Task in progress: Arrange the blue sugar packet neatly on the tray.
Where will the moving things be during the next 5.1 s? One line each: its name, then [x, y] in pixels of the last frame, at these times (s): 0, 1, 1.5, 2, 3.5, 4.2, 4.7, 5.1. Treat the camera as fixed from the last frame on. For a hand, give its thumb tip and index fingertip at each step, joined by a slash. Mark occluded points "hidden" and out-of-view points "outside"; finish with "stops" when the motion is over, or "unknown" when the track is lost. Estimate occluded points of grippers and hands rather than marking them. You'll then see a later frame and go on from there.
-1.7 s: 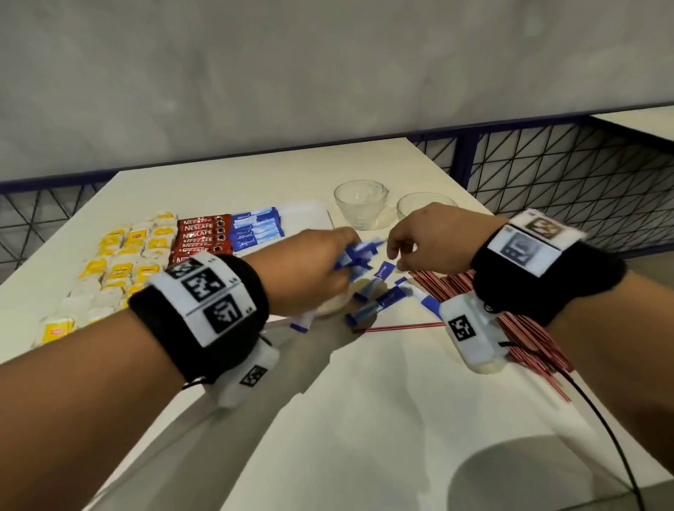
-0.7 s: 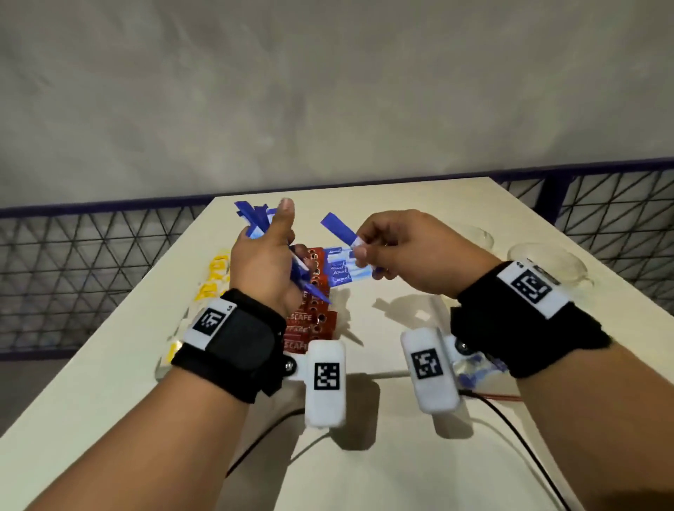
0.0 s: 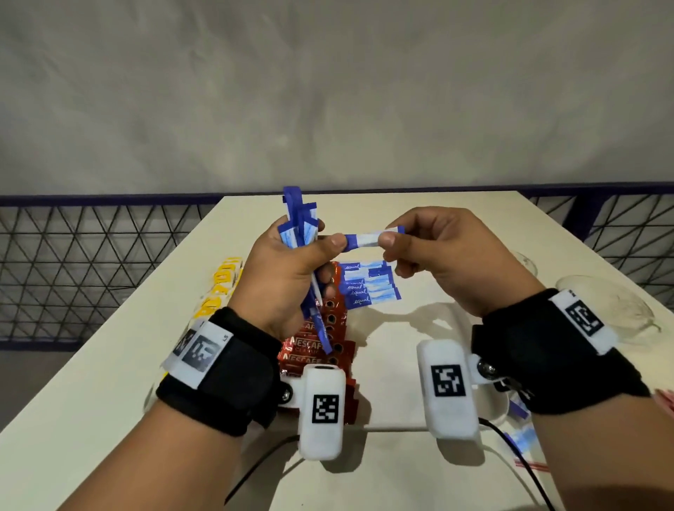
bunch of blue sugar packets: [303, 244] [300, 220] [268, 205] [262, 198] [197, 207] [308, 239] [306, 218] [310, 229]
blue sugar packet: [373, 239] [369, 247] [382, 283] [378, 300] [367, 305] stops
blue sugar packet: hidden hidden hidden hidden [295, 277] [332, 260] [353, 275] [339, 280]
left hand: [337, 236]/[323, 230] [344, 220]/[321, 215] [309, 195]/[288, 192] [303, 184]/[280, 184] [215, 159]/[217, 181] [351, 228]/[346, 231] [349, 229]/[322, 211] [337, 237]/[321, 226]
right hand: [376, 236]/[382, 244] [364, 245]/[361, 241] [371, 271]/[368, 274] [372, 297]/[371, 294] [338, 285]/[340, 286] [356, 255]/[331, 225] [361, 265]/[349, 252] [362, 263]/[361, 265]

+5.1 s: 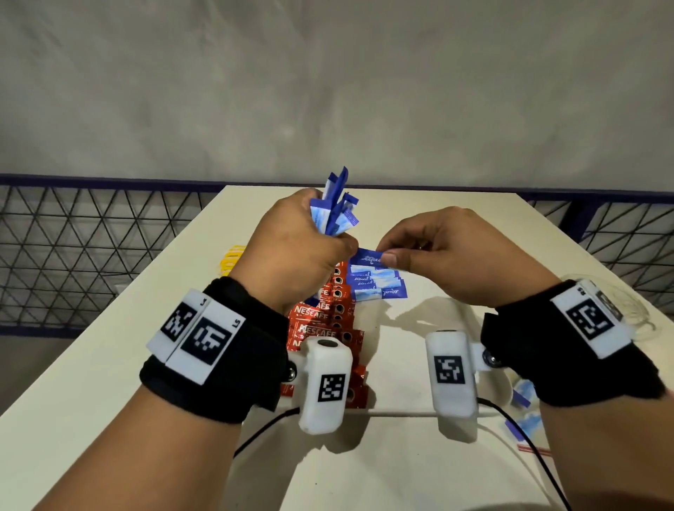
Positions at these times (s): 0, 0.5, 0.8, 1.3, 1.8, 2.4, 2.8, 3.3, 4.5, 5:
bunch of blue sugar packets: [332, 216] [306, 197] [307, 197] [307, 197] [304, 217] [288, 196] [306, 223] [305, 190] [293, 184] [295, 185]
blue sugar packet: [379, 260] [374, 297] [372, 299] [377, 300] [377, 300] [377, 300] [377, 300] [377, 300] hidden hidden
blue sugar packet: hidden hidden hidden hidden [317, 239] [346, 217] [356, 211] [367, 220] [381, 305] [380, 307]
left hand: [357, 226]/[343, 214] [338, 203]/[320, 186] [340, 200]/[319, 182] [346, 182]/[328, 195] [289, 167]/[332, 206] [335, 184]/[321, 190] [338, 187]/[341, 202] [346, 192]/[326, 185] [332, 177]/[310, 180] [337, 179]/[314, 182]
right hand: [380, 253]/[378, 254] [376, 288]/[374, 287] [375, 292]/[376, 292] [365, 272]/[376, 270] [311, 246]/[322, 238] [353, 218]/[344, 221] [351, 211]/[335, 200] [358, 218]/[358, 219] [371, 305]/[374, 298] [370, 306]/[376, 298]

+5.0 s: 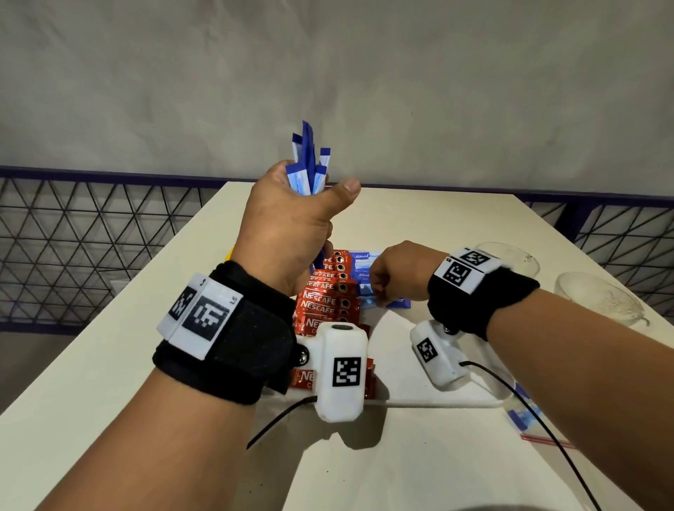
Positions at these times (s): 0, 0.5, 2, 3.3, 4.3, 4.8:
bunch of blue sugar packets: [309, 180] [345, 254] [320, 209] [301, 175] [308, 188] [314, 200]
blue sugar packet: hidden hidden [388, 235] [387, 308] stops
left hand: [351, 175]/[326, 178] [319, 181]/[353, 220] [363, 210]/[348, 215] [343, 172]/[320, 172] [333, 166]/[339, 187] [320, 161]/[341, 185]
right hand: [374, 302]/[381, 293] [361, 221]/[371, 238] [389, 220]/[380, 218] [380, 299]/[377, 296] [362, 230]/[370, 249] [353, 246]/[352, 254]

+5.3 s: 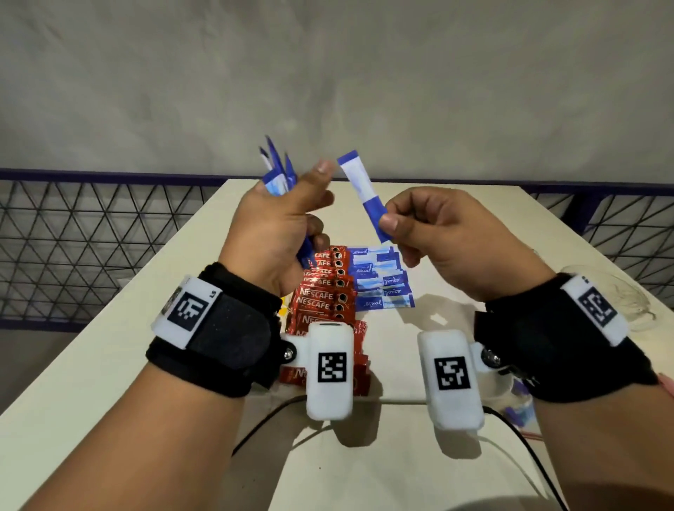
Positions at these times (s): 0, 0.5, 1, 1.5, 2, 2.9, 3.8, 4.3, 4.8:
bunch of blue sugar packets: [284, 190] [303, 191] [318, 188] [302, 183] [300, 172] [294, 204] [339, 201] [368, 208] [322, 195]
blue sugar packet: [365, 196] [361, 208] [395, 227] [399, 284] [385, 307] stops
blue sugar packet: hidden hidden hidden hidden hidden [326, 234] [401, 199] [401, 238] [380, 206]
left hand: [328, 163]/[321, 178] [350, 196]/[329, 194] [373, 187]/[344, 196] [343, 178]/[323, 186] [341, 167]/[325, 178] [289, 155]/[324, 194] [362, 230]/[356, 224] [397, 240]/[388, 239] [362, 190]/[353, 206]
right hand: [380, 217]/[385, 232] [387, 199]/[378, 209] [388, 221]/[380, 220] [390, 272]/[388, 273] [377, 297]/[375, 295] [323, 246]/[335, 244] [425, 158]/[417, 186] [391, 179]/[394, 207] [391, 198]/[384, 205]

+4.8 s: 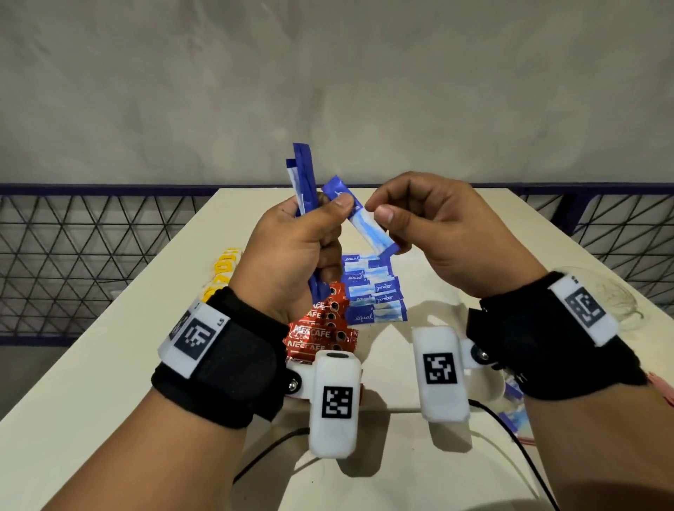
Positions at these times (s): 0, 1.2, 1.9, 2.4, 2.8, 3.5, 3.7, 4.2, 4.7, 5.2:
bunch of blue sugar packets: [306, 205] [267, 177] [328, 218] [307, 194] [325, 199] [284, 182] [283, 180] [286, 183] stops
blue sugar packet: [360, 217] [373, 320] [370, 317] [370, 317] [370, 317] hidden hidden hidden hidden hidden
blue sugar packet: hidden hidden [338, 208] [370, 203] [363, 192] [381, 319] [376, 319] [372, 306] [373, 313] [373, 319]
left hand: [347, 199]/[338, 215] [303, 158]/[309, 180] [334, 191]/[353, 211] [324, 190]/[332, 200] [360, 204]/[356, 210] [317, 178]/[308, 186] [316, 176]/[308, 187] [319, 179]/[310, 190] stops
right hand: [375, 207]/[368, 214] [377, 310]/[377, 313] [342, 180]/[342, 200] [384, 163]/[374, 180] [368, 183]/[365, 192] [374, 307]/[370, 309] [373, 314]/[373, 314] [378, 320]/[397, 301] [375, 307]/[377, 304] [375, 336]/[379, 317]

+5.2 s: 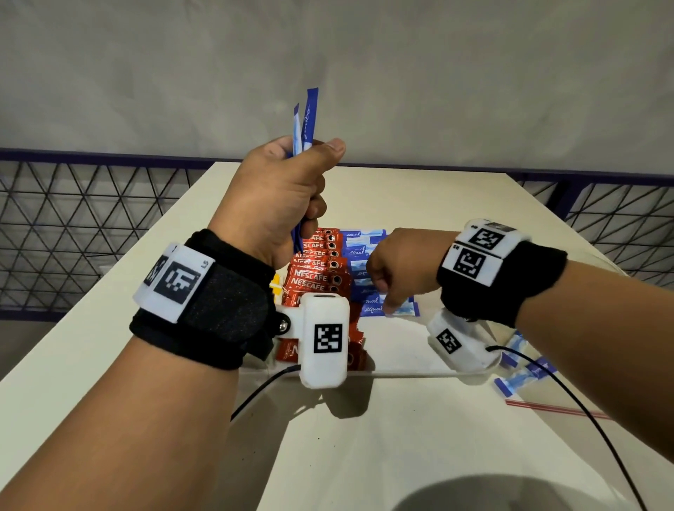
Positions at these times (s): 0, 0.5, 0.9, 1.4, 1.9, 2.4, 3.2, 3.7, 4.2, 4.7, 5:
bunch of blue sugar packets: [303, 148] [316, 174] [343, 253] [343, 242] [295, 230] [283, 236] [300, 363] [299, 333] [298, 304] [289, 307] [309, 322]
blue sugar packet: hidden hidden [371, 224] [388, 258] [395, 313] [391, 313] [394, 316] [394, 316] hidden hidden hidden
blue sugar packet: hidden hidden hidden [357, 225] [304, 212] [288, 218] [360, 245] [373, 266] [389, 318] [387, 316] [396, 325]
left hand: [336, 142]/[329, 155] [320, 158]/[341, 163] [358, 241]/[366, 252] [354, 236]/[365, 252] [297, 218]/[311, 231] [281, 227]/[298, 240] [347, 258]/[349, 276] [376, 262]/[370, 274] [347, 246]/[341, 266] [333, 248]/[331, 272] [287, 206]/[323, 247]
right hand: [378, 307]/[382, 290] [357, 249]/[369, 247] [369, 195]/[369, 205] [361, 262]/[362, 266] [394, 307]/[395, 309] [379, 309]/[384, 306] [374, 215]/[374, 232] [380, 272]/[375, 273] [395, 305]/[401, 311] [387, 308]/[394, 302] [320, 301]/[335, 285]

